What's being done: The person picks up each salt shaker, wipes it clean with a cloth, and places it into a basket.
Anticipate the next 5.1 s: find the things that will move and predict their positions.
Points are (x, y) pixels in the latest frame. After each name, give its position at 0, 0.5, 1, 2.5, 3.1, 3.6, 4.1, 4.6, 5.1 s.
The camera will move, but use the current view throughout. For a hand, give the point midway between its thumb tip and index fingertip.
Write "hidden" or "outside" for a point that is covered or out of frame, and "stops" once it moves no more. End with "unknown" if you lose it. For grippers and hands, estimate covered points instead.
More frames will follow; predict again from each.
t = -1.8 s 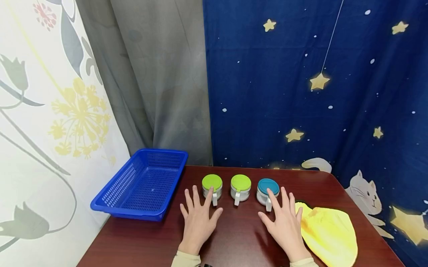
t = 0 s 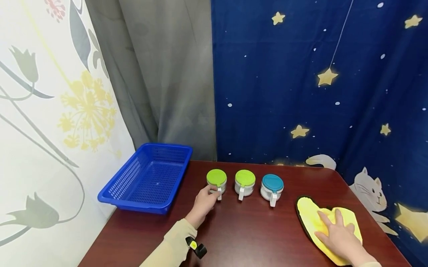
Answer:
green-lidded salt shaker: (217, 181) (217, 181) (219, 186) (228, 183) (231, 188) (229, 186) (230, 184) (231, 186) (232, 189)
yellow cleaning cloth: (328, 227) (330, 230) (333, 233) (302, 216) (262, 214) (260, 212) (255, 208) (250, 215) (254, 219)
left hand: (215, 191) (214, 187) (213, 188) (219, 185) (225, 191) (226, 192) (228, 189) (225, 191) (225, 194)
right hand: (313, 223) (312, 222) (312, 224) (284, 202) (247, 192) (240, 190) (233, 198) (234, 210) (237, 205)

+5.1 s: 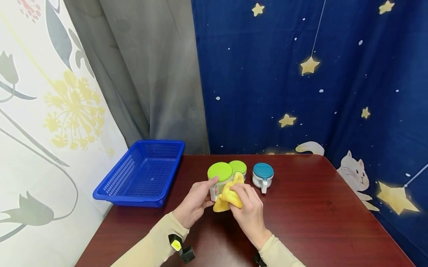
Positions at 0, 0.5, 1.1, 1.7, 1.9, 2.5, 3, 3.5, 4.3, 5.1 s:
yellow cleaning cloth: (229, 195) (230, 190) (230, 193) (232, 199) (232, 199) (235, 186) (237, 187) (235, 193) (235, 190) (239, 178)
right hand: (227, 193) (227, 185) (228, 189) (231, 196) (231, 196) (233, 181) (236, 182) (234, 187) (233, 182) (238, 172)

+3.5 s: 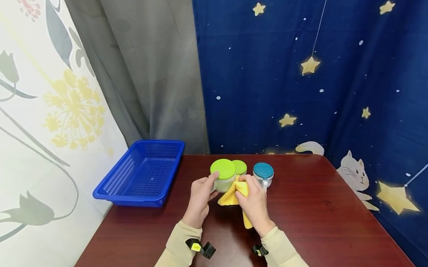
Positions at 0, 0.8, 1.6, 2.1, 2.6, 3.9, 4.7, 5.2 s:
green-lidded salt shaker: (223, 174) (221, 175) (222, 174) (223, 177) (222, 177) (222, 181) (223, 182) (225, 185)
yellow cleaning cloth: (235, 193) (235, 189) (240, 178) (238, 188) (240, 185) (239, 188) (240, 193) (243, 183)
left hand: (213, 179) (213, 177) (215, 178) (209, 182) (209, 183) (208, 185) stops
right hand: (235, 186) (234, 182) (238, 171) (236, 180) (239, 177) (235, 175) (236, 178) (236, 171)

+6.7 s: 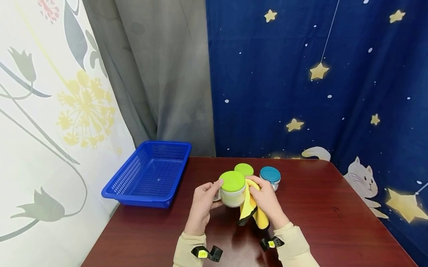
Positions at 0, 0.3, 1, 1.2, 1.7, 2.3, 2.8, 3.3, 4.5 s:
green-lidded salt shaker: (233, 188) (236, 193) (239, 196) (236, 192) (236, 193) (240, 200) (241, 201) (239, 199) (243, 205)
yellow cleaning cloth: (251, 203) (255, 195) (259, 196) (258, 207) (257, 208) (258, 192) (259, 193) (261, 214) (259, 194)
left hand: (216, 189) (218, 193) (222, 193) (221, 191) (222, 191) (227, 195) (228, 194) (222, 195) (228, 195)
right hand: (243, 183) (245, 178) (244, 180) (241, 186) (242, 187) (243, 177) (240, 179) (234, 189) (237, 182)

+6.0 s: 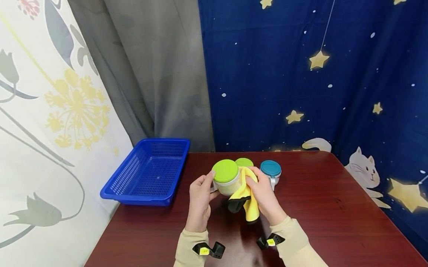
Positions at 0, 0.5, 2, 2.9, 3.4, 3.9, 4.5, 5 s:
green-lidded salt shaker: (227, 177) (228, 174) (233, 182) (228, 179) (229, 181) (234, 183) (232, 184) (231, 194)
yellow cleaning cloth: (246, 194) (246, 182) (248, 183) (237, 193) (240, 193) (247, 183) (244, 185) (241, 197)
left hand: (209, 179) (215, 181) (225, 191) (221, 190) (224, 193) stops
right hand: (239, 173) (242, 175) (242, 169) (228, 186) (232, 180) (243, 169) (234, 175) (225, 189)

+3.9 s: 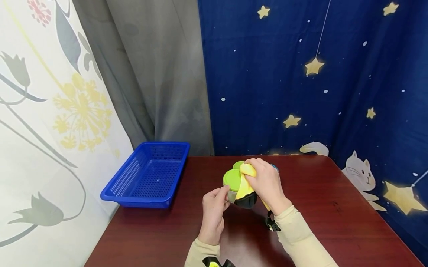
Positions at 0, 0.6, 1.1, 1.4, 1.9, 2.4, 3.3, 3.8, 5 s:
green-lidded salt shaker: (232, 184) (230, 185) (229, 195) (230, 196) (231, 188) (231, 188) (233, 200) (233, 192) (225, 175)
yellow cleaning cloth: (245, 184) (242, 186) (239, 197) (239, 197) (244, 188) (244, 189) (242, 197) (243, 190) (255, 190)
left hand: (225, 194) (223, 194) (222, 196) (223, 197) (225, 198) (224, 198) (226, 200) (227, 200) (210, 178)
right hand: (241, 170) (233, 175) (223, 189) (226, 186) (237, 172) (236, 174) (227, 186) (233, 176) (245, 172)

